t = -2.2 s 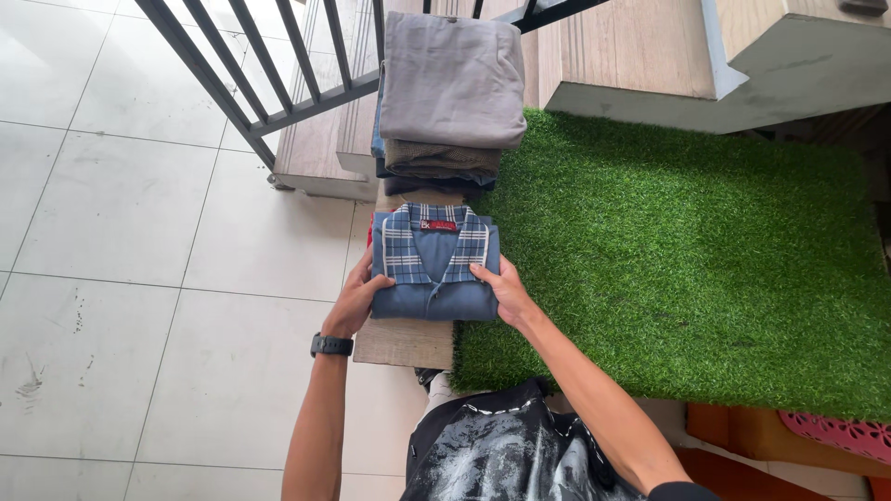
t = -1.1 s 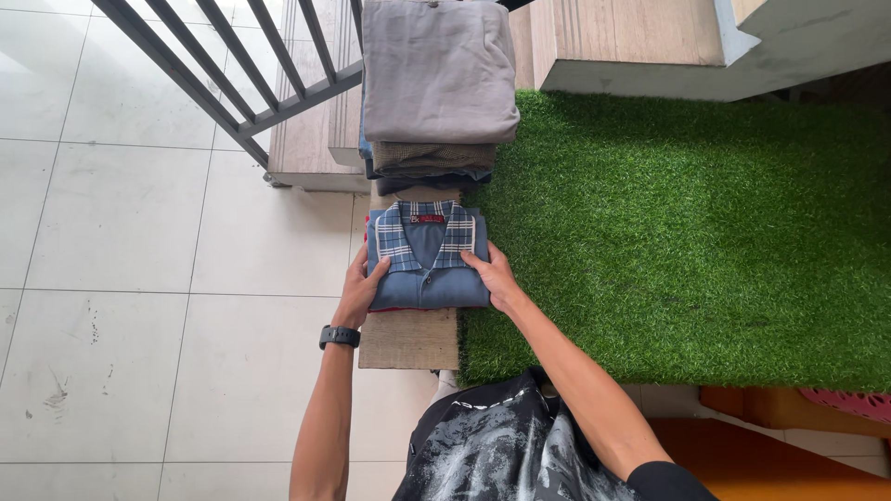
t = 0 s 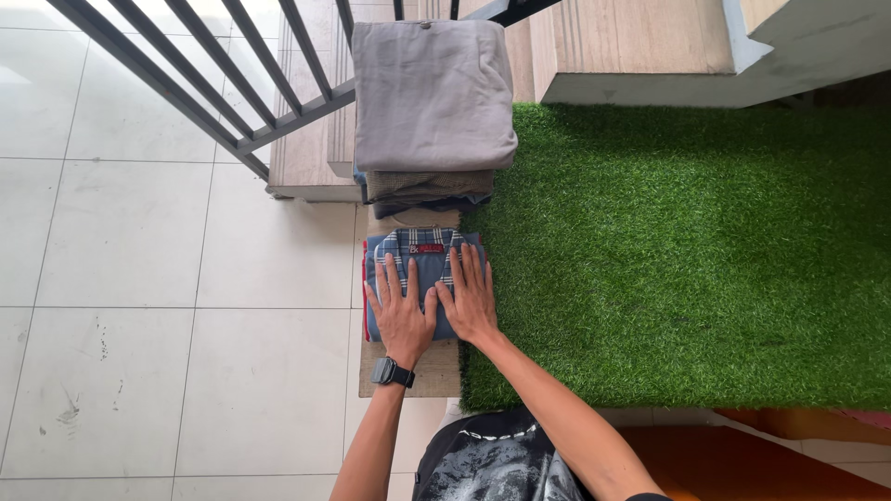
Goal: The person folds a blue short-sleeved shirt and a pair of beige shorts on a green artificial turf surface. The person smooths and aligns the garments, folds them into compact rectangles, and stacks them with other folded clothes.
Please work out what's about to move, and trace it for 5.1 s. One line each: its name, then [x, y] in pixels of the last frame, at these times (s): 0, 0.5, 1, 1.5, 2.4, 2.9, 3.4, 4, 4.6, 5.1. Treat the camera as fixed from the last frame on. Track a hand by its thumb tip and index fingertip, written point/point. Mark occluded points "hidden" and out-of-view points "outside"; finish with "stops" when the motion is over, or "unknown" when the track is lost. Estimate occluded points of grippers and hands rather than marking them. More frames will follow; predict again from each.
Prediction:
left hand: [431, 290]/[410, 261] [427, 290]/[408, 263] [463, 302]/[442, 281] [628, 344]/[629, 321] [741, 375]/[738, 358] [716, 364]/[718, 352] [711, 365]/[714, 352] [827, 351]/[824, 342] outside outside
right hand: [438, 284]/[456, 248] [450, 307]/[465, 264] [516, 328]/[516, 285] [647, 344]/[654, 309] [759, 373]/[759, 353] [734, 355]/[731, 343] [733, 353]/[728, 343] [819, 352]/[806, 339] outside outside

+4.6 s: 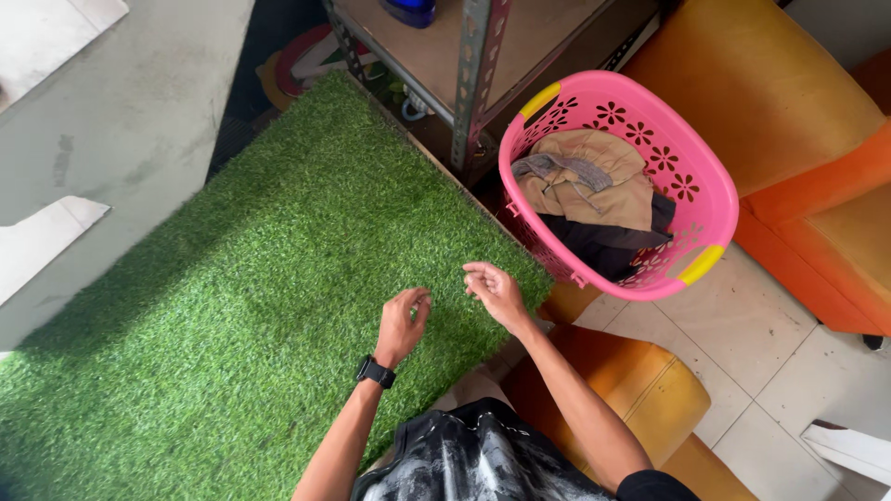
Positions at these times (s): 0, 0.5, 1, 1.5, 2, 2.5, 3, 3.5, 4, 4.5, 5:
beige shorts with gray waistband: [588, 180] [588, 180] [588, 180] [584, 182] [594, 173] [596, 166] [551, 215] [492, 259] [413, 345] [357, 426] outside
left hand: [428, 300]/[429, 292] [463, 268]/[464, 260] [472, 267]/[472, 260] [476, 268]/[477, 258] [479, 270]/[478, 259] [493, 264]/[494, 250] [461, 252]/[481, 251] [438, 287]/[437, 267] [386, 367]/[386, 338] [319, 445]/[300, 416] [318, 481]/[259, 448]
right hand: [468, 281]/[463, 270] [537, 214]/[534, 208] [562, 207]/[581, 180] [571, 208]/[582, 199] [566, 216]/[567, 225] [530, 238]/[538, 231] [482, 293]/[485, 283] [455, 350]/[442, 321] [405, 270]/[393, 223] [371, 320]/[361, 299] outside

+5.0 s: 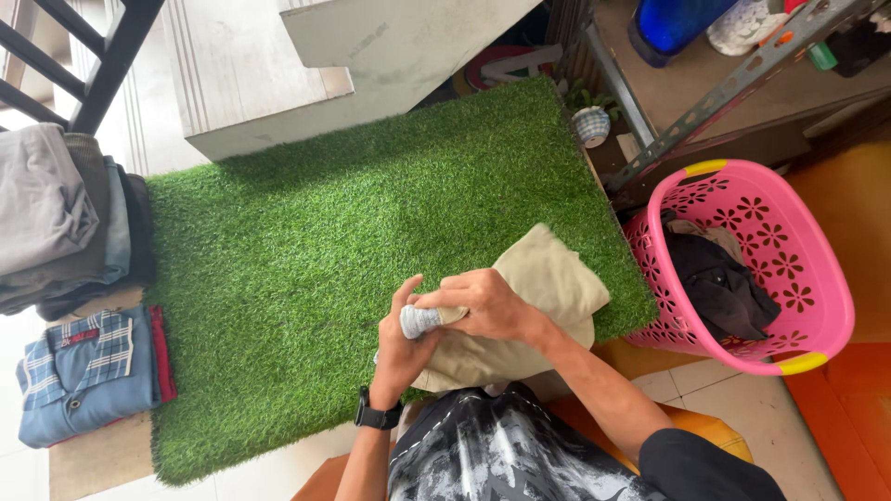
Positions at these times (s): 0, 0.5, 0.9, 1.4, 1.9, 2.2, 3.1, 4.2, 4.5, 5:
beige shorts with gray waistband: [515, 317] [451, 351] [407, 357] [331, 372] [362, 349] [357, 341] [333, 322] [351, 240] [361, 230] [376, 250]
left hand: [445, 324]/[421, 273] [368, 338]/[361, 317] [314, 365]/[301, 343] [204, 401]/[201, 391] [242, 363]/[244, 351] [262, 352]/[264, 350] [198, 334]/[205, 325] [230, 212]/[235, 214] [252, 194]/[255, 200] [272, 209]/[268, 217]
right hand: [435, 328]/[419, 305] [478, 320]/[468, 301] [423, 326]/[402, 291] [420, 310]/[421, 310] [488, 307]/[500, 305] [444, 272]/[442, 278] [471, 251]/[471, 247] [484, 128]/[488, 134] [472, 127]/[475, 134] [456, 149]/[459, 158]

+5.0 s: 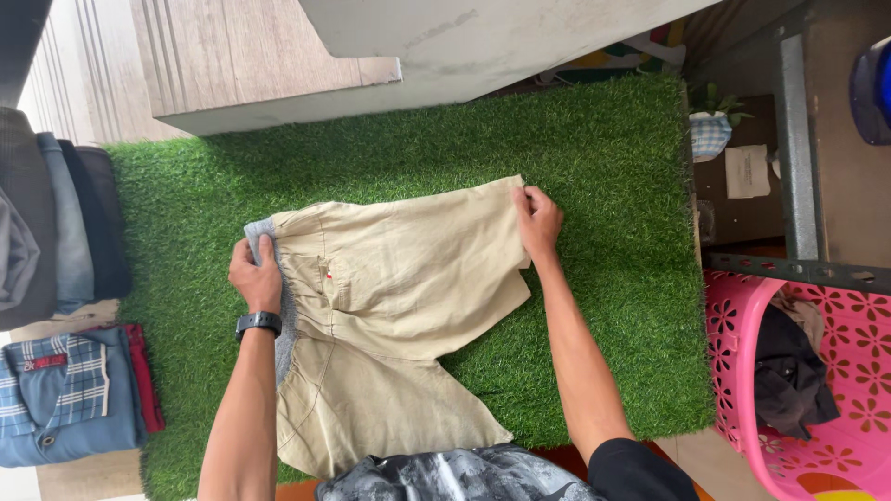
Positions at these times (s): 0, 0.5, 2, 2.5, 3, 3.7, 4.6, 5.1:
beige shorts with gray waistband: [393, 317] [389, 322] [380, 337] [377, 343] [377, 344] [378, 349] [379, 338] [375, 341]
left hand: [265, 236]/[259, 241] [275, 303]/[250, 296] [256, 363]/[246, 363] [259, 373]/[232, 372] [274, 416]/[240, 408] [244, 435]/[223, 421] [251, 420]/[238, 410] [246, 425]/[220, 421]
right hand: [517, 191]/[517, 198] [517, 283]/[530, 276] [523, 325]/[530, 319] [517, 349]/[537, 329] [416, 372]/[429, 347] [418, 362]/[422, 356] [411, 364]/[419, 352] [411, 338]/[418, 335]

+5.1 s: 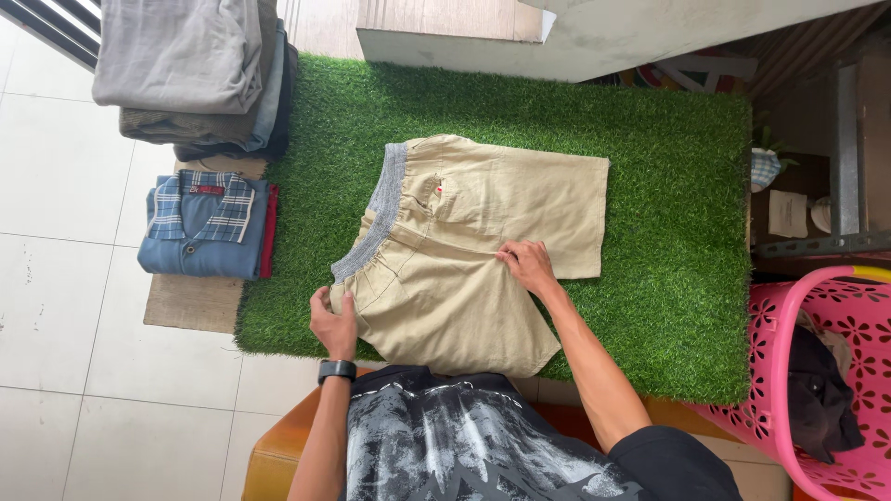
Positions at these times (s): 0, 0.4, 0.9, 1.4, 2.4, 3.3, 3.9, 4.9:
beige shorts with gray waistband: [468, 248] [465, 250] [468, 247] [470, 246] [469, 249] [465, 253] [474, 247] [498, 214]
left hand: [347, 293]/[325, 286] [456, 261]/[456, 240] [480, 252]/[476, 254] [482, 243]/[476, 244] [365, 280]/[356, 282] [374, 242]/[376, 239] [372, 246]/[368, 230] [389, 187]/[385, 189]
right hand: [498, 253]/[501, 254] [496, 276]/[506, 261] [507, 263]/[511, 259] [506, 248]/[509, 253] [481, 287]/[485, 282] [429, 349]/[457, 350] [572, 315]/[566, 292] [621, 192]/[620, 189]

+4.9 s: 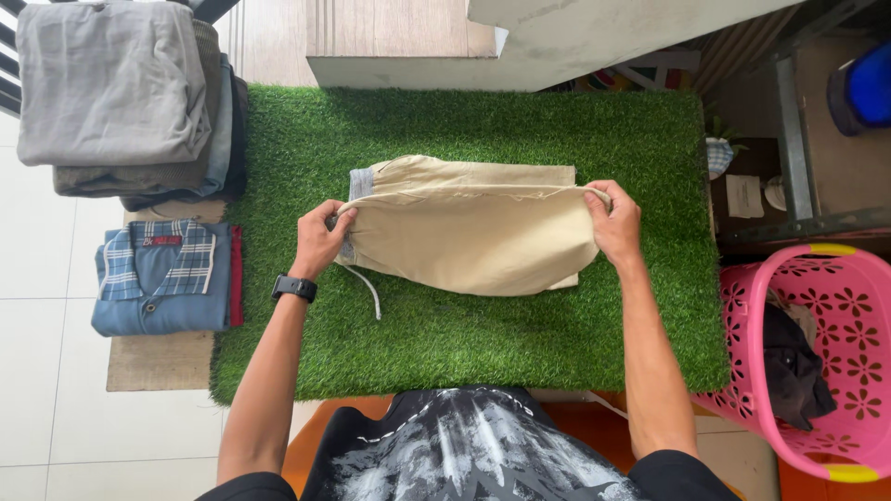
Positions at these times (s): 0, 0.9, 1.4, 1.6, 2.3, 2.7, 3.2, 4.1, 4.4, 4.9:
beige shorts with gray waistband: [468, 228] [464, 220] [463, 219] [464, 221] [463, 217] [467, 213] stops
left hand: [354, 211]/[350, 213] [363, 182]/[361, 184] [363, 167]/[356, 170] [365, 171]/[357, 173] [385, 177]/[373, 161] [506, 283]/[504, 257] [506, 266]/[509, 263] [525, 260]/[526, 253] [526, 258]/[524, 254] [534, 267]/[529, 253]
right hand: [586, 195]/[585, 192] [560, 194]/[557, 194] [557, 181]/[558, 179] [556, 189]/[562, 185] [566, 222]/[578, 213] [567, 255]/[578, 243] [566, 245]/[570, 231] [573, 269]/[575, 266] [572, 266]/[577, 263] [577, 261]/[579, 257]

